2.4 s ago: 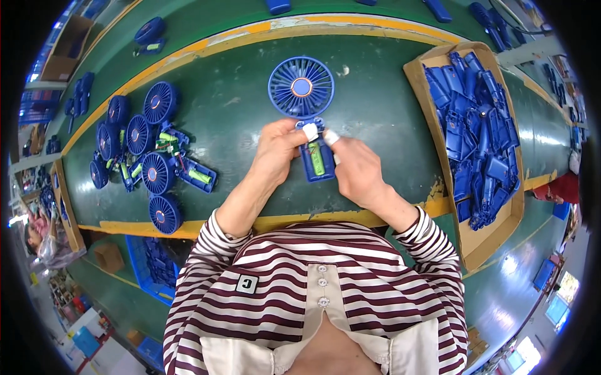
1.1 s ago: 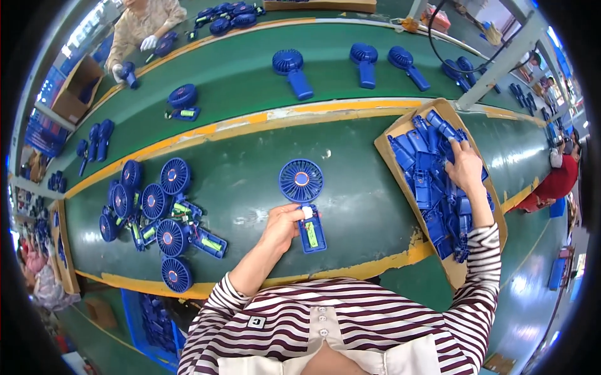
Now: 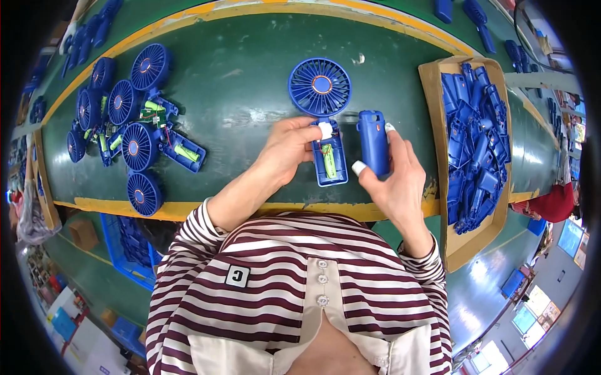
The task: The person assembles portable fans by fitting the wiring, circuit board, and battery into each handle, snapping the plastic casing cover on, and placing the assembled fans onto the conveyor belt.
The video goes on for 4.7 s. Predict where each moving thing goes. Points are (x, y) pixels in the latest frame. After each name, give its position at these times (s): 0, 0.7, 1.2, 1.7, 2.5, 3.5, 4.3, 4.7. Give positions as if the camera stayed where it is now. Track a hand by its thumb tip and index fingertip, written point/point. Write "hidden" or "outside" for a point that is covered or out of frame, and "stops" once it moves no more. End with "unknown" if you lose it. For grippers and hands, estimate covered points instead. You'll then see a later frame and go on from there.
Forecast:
blue portable fan: (324, 114) (320, 108) (318, 108) (318, 100) (334, 100) outside stops
blue plastic handle cover: (373, 142) (323, 149) (324, 151) (332, 141) (349, 145) outside stops
blue portable fan: outside outside outside outside outside outside (353, 119) (396, 125)
left hand: (323, 128)/(331, 125) (311, 107)/(330, 116) (328, 122)/(334, 125) (324, 115)/(332, 116) (336, 129)/(339, 111) outside (325, 65)/(330, 70) (312, 125)/(297, 78)
right hand: (365, 167)/(390, 132) (327, 180)/(348, 137) (323, 180)/(346, 138) (326, 165)/(351, 135) (327, 146)/(323, 136) (332, 124)/(336, 106) (368, 113)/(359, 96) (404, 135)/(435, 97)

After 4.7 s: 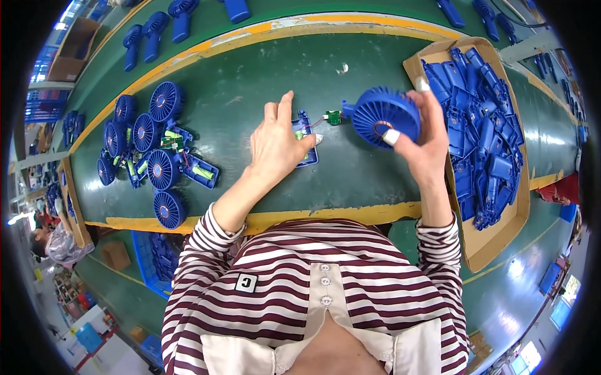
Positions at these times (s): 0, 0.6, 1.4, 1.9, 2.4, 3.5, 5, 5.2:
blue portable fan: (362, 119) (369, 104) (339, 128) (338, 123) (343, 119) (324, 118) (330, 118) (330, 118)
left hand: (309, 137)/(289, 96) (302, 128)/(318, 133) (330, 160)/(339, 141) (322, 145)/(346, 136) (316, 131)/(338, 125) (319, 127)/(327, 133) stops
right hand: (389, 130)/(417, 87) (411, 84)/(404, 68) (354, 83)/(348, 78) (358, 77)/(353, 72) (370, 77)/(365, 67) (343, 149)/(336, 135) (346, 150)/(344, 147) (348, 143)/(346, 134)

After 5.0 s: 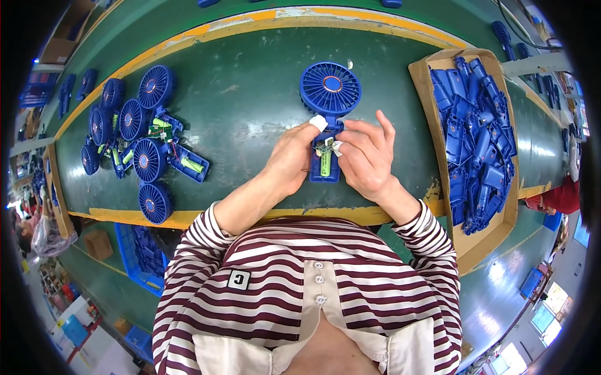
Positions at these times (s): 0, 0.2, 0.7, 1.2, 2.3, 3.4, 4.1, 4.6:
blue portable fan: (329, 114) (329, 115) (328, 120) (328, 120) (329, 123) (334, 123) (335, 125) (324, 116)
left hand: (318, 122)/(331, 125) (317, 124)/(328, 128) (316, 117)/(329, 125) (318, 118)/(330, 126) (327, 145)/(333, 147) (333, 156)/(340, 143) (331, 135)/(339, 135) (328, 137)/(333, 131)
right hand: (346, 151)/(344, 148) (349, 144)/(348, 135) (355, 137)/(351, 130) (353, 140)/(347, 129) (344, 159)/(342, 144) (347, 159)/(346, 149) (350, 158)/(347, 144) (355, 146)/(357, 126)

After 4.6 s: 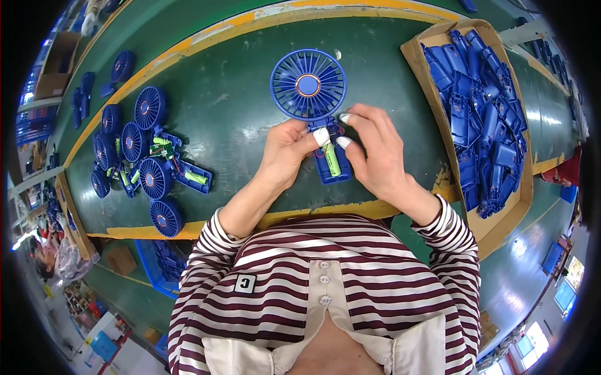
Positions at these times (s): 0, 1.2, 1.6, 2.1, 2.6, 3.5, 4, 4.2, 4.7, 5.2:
blue portable fan: (316, 112) (309, 107) (320, 124) (336, 135) (294, 80) (310, 108) (307, 117) stops
blue plastic handle cover: hidden hidden hidden hidden hidden (507, 74) (483, 53) (494, 58) (353, 106) (329, 127)
left hand: (323, 134)/(328, 127) (314, 130)/(319, 115) (317, 148)/(327, 137) (328, 156)/(337, 145) (309, 97)/(317, 87) (313, 123)/(319, 116) (313, 132)/(321, 125) (311, 128)/(322, 125) (315, 130)/(324, 123) (316, 132)/(324, 122)
right hand: (352, 139)/(350, 119) (356, 146)/(346, 120) (349, 174)/(336, 165) (349, 191)/(334, 186) (322, 152)/(326, 126) (339, 147)/(338, 112) (478, 64)/(486, 51) (489, 62)/(491, 44) (371, 125)/(389, 64) (353, 146)/(355, 107)

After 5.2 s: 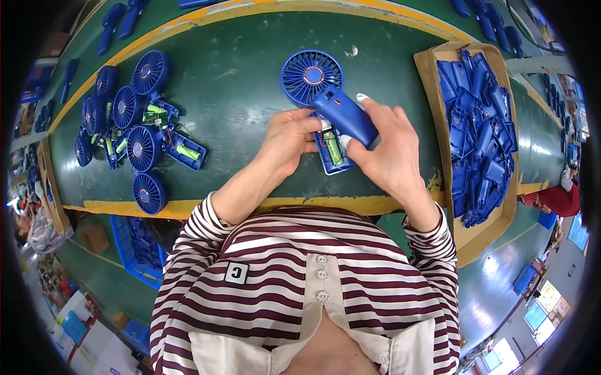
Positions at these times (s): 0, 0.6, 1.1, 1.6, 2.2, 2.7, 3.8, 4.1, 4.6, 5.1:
blue portable fan: (317, 103) (320, 102) (321, 102) (322, 99) (309, 87) (319, 88) stops
blue plastic handle cover: (346, 116) (331, 140) (329, 138) (328, 141) (334, 125) (340, 130) (340, 122) (340, 125) (331, 123) (326, 122)
left hand: (323, 121)/(331, 113) (304, 95)/(329, 108) (307, 95)/(329, 107) (328, 112)/(334, 116) (316, 108)/(331, 99) (331, 112)/(340, 95) (325, 95)/(337, 93) (327, 98)/(338, 98) (318, 94)/(328, 101) (309, 85)/(330, 95)
right hand: (359, 140)/(367, 103) (334, 166)/(345, 125) (331, 162)/(340, 122) (327, 162)/(341, 122) (314, 143)/(324, 120) (323, 140)/(329, 123) (327, 134)/(330, 123) (325, 136)/(335, 120) (337, 141)/(350, 108) (335, 139)/(346, 104)

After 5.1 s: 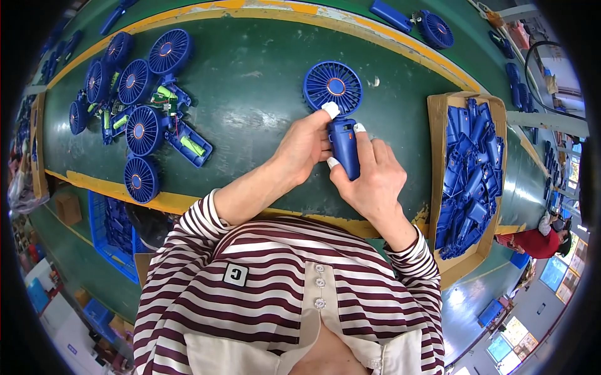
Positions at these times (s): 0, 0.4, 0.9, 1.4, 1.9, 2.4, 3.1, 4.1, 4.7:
blue portable fan: (337, 111) (336, 111) (335, 110) (328, 111) (330, 113) (337, 111) (341, 113) (342, 112) (372, 107)
blue plastic handle cover: (345, 148) (341, 147) (340, 148) (332, 150) (336, 157) (342, 153) (349, 154) (346, 152) (373, 152)
left hand: (331, 107)/(346, 120) (330, 107)/(346, 120) (338, 123)/(343, 126) (332, 121)/(338, 125) (335, 128)/(344, 129) (345, 140)/(351, 126) (345, 126)/(356, 130) (349, 142)/(354, 125) (341, 108)/(366, 112)
right hand: (344, 163)/(361, 132) (339, 160)/(355, 132) (334, 163)/(357, 132) (341, 158)/(339, 155) (331, 164)/(331, 158) (333, 158)/(331, 149) (336, 158)/(339, 150) (334, 160)/(335, 147) (382, 150)/(354, 142)

